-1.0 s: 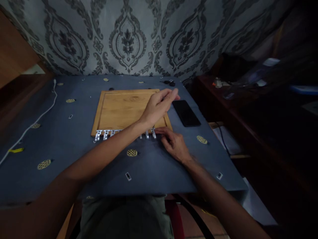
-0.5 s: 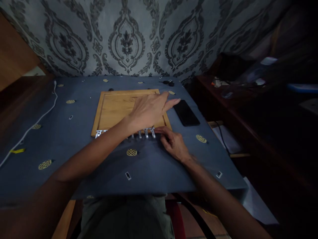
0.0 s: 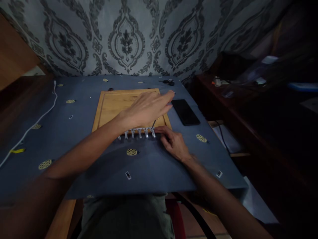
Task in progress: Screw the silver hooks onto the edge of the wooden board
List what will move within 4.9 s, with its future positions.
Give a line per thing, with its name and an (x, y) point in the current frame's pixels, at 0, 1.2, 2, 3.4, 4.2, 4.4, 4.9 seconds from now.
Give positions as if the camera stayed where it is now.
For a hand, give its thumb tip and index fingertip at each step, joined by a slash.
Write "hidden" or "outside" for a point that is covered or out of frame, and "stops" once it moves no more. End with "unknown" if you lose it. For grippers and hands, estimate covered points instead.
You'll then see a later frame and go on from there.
yellow and black screwdriver: (157, 118) (156, 118) (160, 112) (157, 113) (158, 110) (159, 110) (160, 107)
left hand: (167, 104)/(167, 103) (163, 110)/(159, 108) (160, 110)/(161, 110) (159, 109)/(165, 104) (161, 109)/(166, 106) (159, 109)/(168, 105) (169, 101)/(175, 105)

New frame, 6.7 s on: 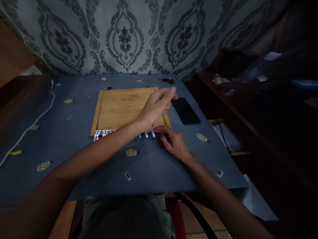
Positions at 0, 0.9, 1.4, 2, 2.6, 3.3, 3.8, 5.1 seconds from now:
yellow and black screwdriver: hidden (157, 115) (157, 108) (164, 110) (163, 109) (163, 107) hidden hidden
left hand: (176, 87)/(176, 100) (178, 77)/(177, 99) (167, 101)/(161, 104) (166, 112)/(169, 109) (166, 111)/(168, 108) (166, 107)/(172, 109) (172, 81)/(171, 99) (170, 87)/(172, 97)

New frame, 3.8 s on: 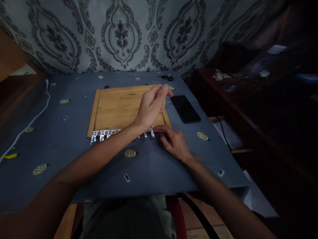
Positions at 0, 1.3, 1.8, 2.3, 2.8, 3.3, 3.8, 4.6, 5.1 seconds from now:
yellow and black screwdriver: hidden hidden (155, 115) (155, 116) (153, 125) (156, 116) (154, 121) (156, 113) (158, 107)
left hand: (171, 78)/(170, 97) (168, 85)/(171, 96) (175, 71)/(175, 98) (174, 70)/(174, 98) (170, 84)/(171, 96) (176, 86)/(167, 103) (162, 105)/(165, 103) (174, 89)/(174, 98) (176, 97)/(169, 106)

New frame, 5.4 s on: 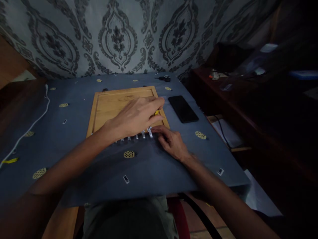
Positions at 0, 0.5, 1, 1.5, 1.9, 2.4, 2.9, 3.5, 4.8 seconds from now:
yellow and black screwdriver: (157, 114) (155, 109) (155, 110) (155, 110) (156, 109) (152, 121) (152, 118) (151, 119) (152, 121)
left hand: (158, 115)/(157, 112) (160, 105)/(155, 108) (159, 109)/(155, 111) (158, 111)/(154, 113) (158, 111)/(155, 109) (159, 112)/(157, 111) (158, 112)/(156, 113) (154, 111)/(153, 112) (156, 115)/(156, 114)

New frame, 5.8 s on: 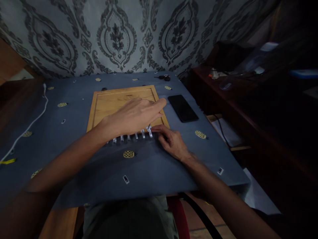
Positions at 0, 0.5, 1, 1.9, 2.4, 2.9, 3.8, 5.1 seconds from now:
yellow and black screwdriver: (151, 123) (150, 123) (148, 116) (112, 121) (100, 128) (139, 117) (145, 120) hidden
left hand: (156, 113)/(155, 116) (157, 113)/(156, 115) (150, 107)/(149, 109) (116, 116)/(112, 119) (98, 124)/(98, 125) (139, 113)/(139, 114) (145, 115)/(143, 116) (160, 114)/(157, 121)

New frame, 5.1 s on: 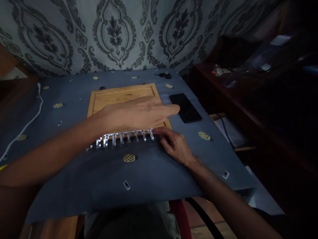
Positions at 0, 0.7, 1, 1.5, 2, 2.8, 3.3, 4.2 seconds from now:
yellow and black screwdriver: hidden (152, 122) (159, 108) (156, 118) (150, 109) (151, 114) (152, 116) (153, 123)
left hand: (162, 116)/(159, 123) (158, 111)/(156, 114) (176, 102)/(173, 108) (180, 106)/(179, 114) (163, 84)/(167, 90) (163, 94)/(166, 99) (162, 98)/(169, 101) (175, 104)/(182, 106)

